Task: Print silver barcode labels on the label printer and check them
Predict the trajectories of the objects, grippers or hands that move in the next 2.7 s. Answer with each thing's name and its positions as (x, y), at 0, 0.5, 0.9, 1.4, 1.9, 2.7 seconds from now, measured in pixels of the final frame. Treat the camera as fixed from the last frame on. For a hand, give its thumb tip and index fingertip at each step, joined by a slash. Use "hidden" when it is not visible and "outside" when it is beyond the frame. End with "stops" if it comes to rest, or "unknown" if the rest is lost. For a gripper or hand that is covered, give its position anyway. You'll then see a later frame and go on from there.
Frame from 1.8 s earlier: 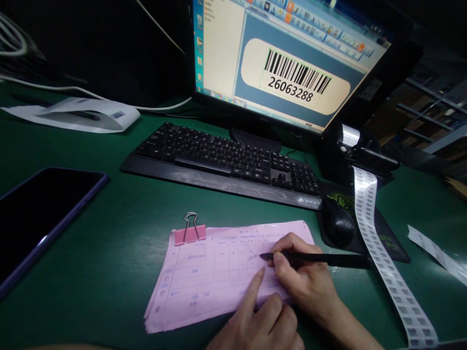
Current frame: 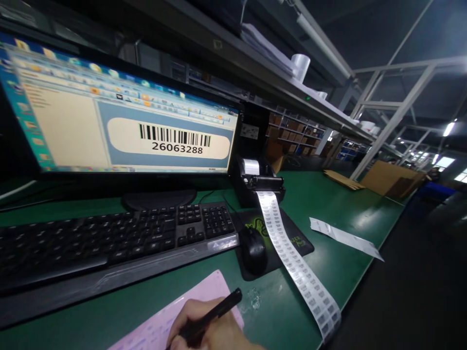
black pen: (209, 317) (224, 317) (226, 319) stops
right hand: outside (183, 349)/outside (181, 349)/outside stops

